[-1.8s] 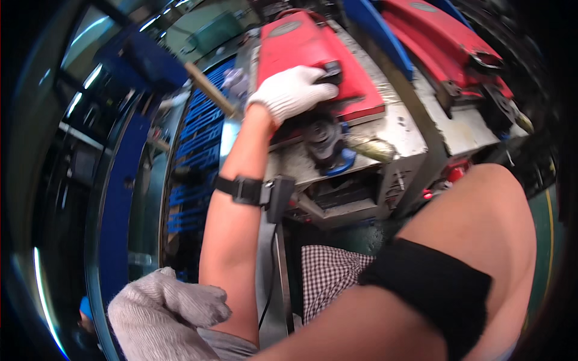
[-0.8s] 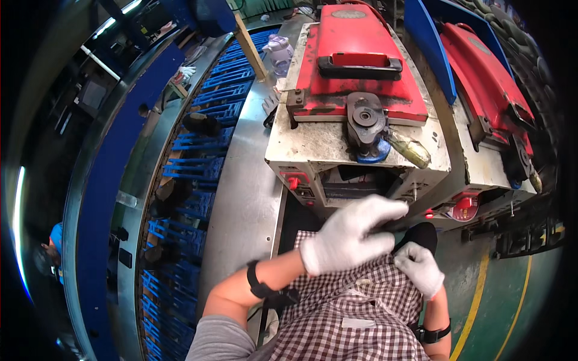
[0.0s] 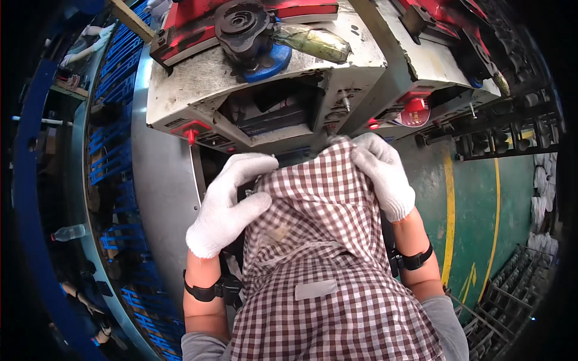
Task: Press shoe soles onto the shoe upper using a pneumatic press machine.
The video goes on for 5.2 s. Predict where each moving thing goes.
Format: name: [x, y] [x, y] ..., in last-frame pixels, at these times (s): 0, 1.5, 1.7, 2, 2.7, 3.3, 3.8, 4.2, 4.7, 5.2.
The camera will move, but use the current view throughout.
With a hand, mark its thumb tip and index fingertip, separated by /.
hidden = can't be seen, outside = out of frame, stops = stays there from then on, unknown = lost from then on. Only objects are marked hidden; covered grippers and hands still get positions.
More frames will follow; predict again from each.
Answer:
red press lid with black handle: [447, 23] [447, 23] [447, 23] [447, 23] [447, 23] [447, 23] [447, 23] outside hidden hidden
black shoe on green last: hidden hidden hidden hidden hidden hidden hidden hidden [397, 0] [426, 6]
left hand: [266, 202]/[271, 167] [265, 185]/[255, 168] [280, 180]/[301, 182] [291, 199]/[303, 187] [304, 221]/[308, 205] [302, 249]/[298, 226] [475, 159]/[485, 122] [476, 21]/[481, 8] unknown
right hand: [347, 156]/[346, 158] [331, 157]/[339, 154] [303, 199]/[298, 193] [321, 255]/[298, 235] [376, 179]/[355, 149] [395, 168]/[375, 140] [494, 75]/[492, 63] [475, 92]/[480, 71] [427, 13]/outside [479, 17]/[463, 14]

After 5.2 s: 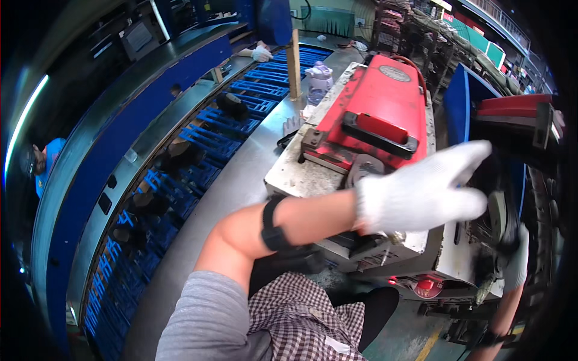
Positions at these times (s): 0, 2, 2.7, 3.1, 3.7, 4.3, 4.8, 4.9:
red press lid with black handle: [515, 122] [515, 122] [515, 122] [515, 122] [542, 145] [525, 187] [504, 183] [508, 184]
black shoe on green last: [495, 203] [232, 111] stops
black shoe on green last: [128, 238] [200, 155] [427, 215] [528, 223] [515, 191] hidden hidden hidden
left hand: [477, 212]/[481, 154] [184, 146]/[196, 145] [324, 227]/[354, 175] [521, 114]/[501, 82] unknown
right hand: [521, 230]/[512, 224] [413, 257]/[416, 240] [373, 295]/[408, 212] [524, 206]/[518, 197] [484, 202]/[497, 184] [478, 284]/[494, 265] [483, 303]/[492, 294] [498, 298]/[507, 287]

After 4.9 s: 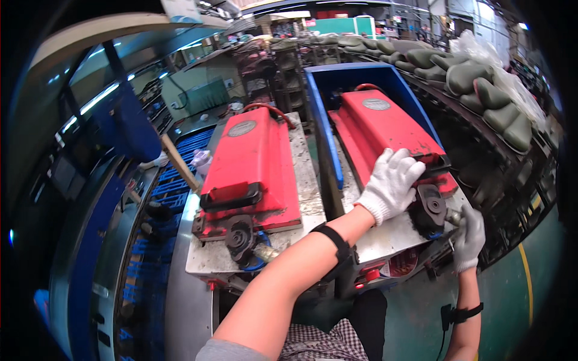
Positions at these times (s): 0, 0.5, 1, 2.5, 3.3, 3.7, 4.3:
red press lid with black handle: [388, 134] [376, 138] stops
metal locking lever with taped handle: [439, 209] [421, 214] stops
left hand: [409, 190]/[420, 163] [348, 216]/[358, 191] [263, 207]/[255, 200] [263, 207]/[251, 197] [263, 206]/[251, 196] [261, 207]/[250, 197] [259, 207]/[246, 198]
right hand: [463, 222]/[463, 207] [430, 168]/[428, 161] [449, 145]/[448, 137] [428, 157]/[431, 157] [429, 158]/[432, 157] [427, 157]/[430, 157] [422, 156]/[426, 158]

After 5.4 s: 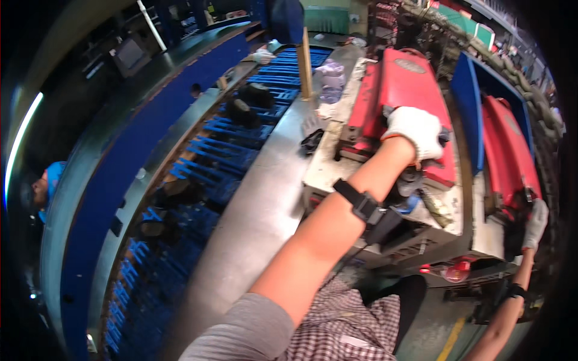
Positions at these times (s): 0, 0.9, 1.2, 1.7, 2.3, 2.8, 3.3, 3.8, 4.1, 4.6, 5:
red press lid with black handle: [405, 101] [405, 101] [405, 101] [416, 98] [446, 53] [434, 50] stops
metal locking lever with taped handle: [418, 188] [418, 188] [416, 185] [402, 185] stops
black shoe on green last: hidden hidden hidden hidden [402, 111] [395, 104] [284, 135] [228, 123] [243, 121] stops
black shoe on green last: hidden hidden hidden hidden hidden hidden [140, 255] [140, 255] [140, 255] [168, 188] [253, 144]
left hand: [437, 152]/[428, 139] [451, 157]/[434, 144] [445, 150]/[428, 142] [439, 145]/[430, 129] [450, 27]/[455, 5] [350, 120]/[345, 105] [272, 130]/[294, 122] [239, 126]/[224, 126] [205, 159]/[187, 163] [179, 182]/[183, 177] [223, 165]/[246, 148]

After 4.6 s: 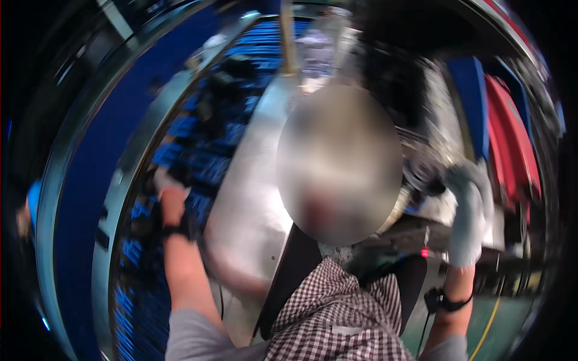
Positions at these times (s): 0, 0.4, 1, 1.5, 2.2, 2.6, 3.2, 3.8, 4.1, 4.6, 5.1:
red press lid with black handle: [452, 27] [452, 27] [452, 27] [434, 19] [436, 91] [426, 85] [425, 81] stops
metal locking lever with taped handle: [417, 180] [417, 180] [417, 180] [417, 180] [423, 184] [425, 184] [439, 180] stops
black shoe on green last: [167, 179] [252, 133] [458, 97] [429, 90] hidden hidden hidden hidden hidden hidden hidden
left hand: [179, 171]/[182, 165] [220, 158]/[244, 135] [426, 73]/[403, 35] unknown
right hand: [474, 186]/[465, 168] [392, 153]/[384, 119] [437, 70]/[434, 73] [403, 96]/[425, 82] [408, 219]/[385, 204] [428, 201]/[402, 196] [486, 235]/[491, 219] [445, 198]/[449, 182] [450, 196]/[453, 182] [448, 190]/[452, 179] [447, 190]/[450, 183]

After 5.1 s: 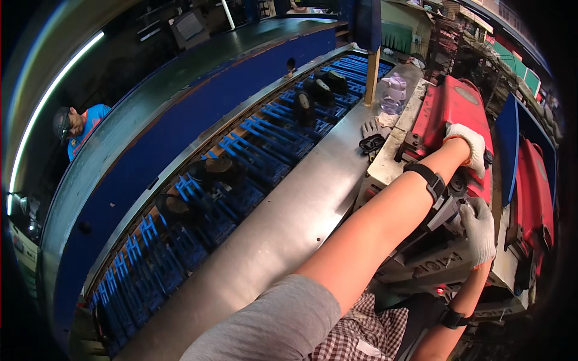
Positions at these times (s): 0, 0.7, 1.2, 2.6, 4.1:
left hand: [478, 178]/[472, 157] [482, 176]/[472, 156] [484, 172]/[471, 157] [521, 217]/[521, 196] [538, 192]/[521, 172]

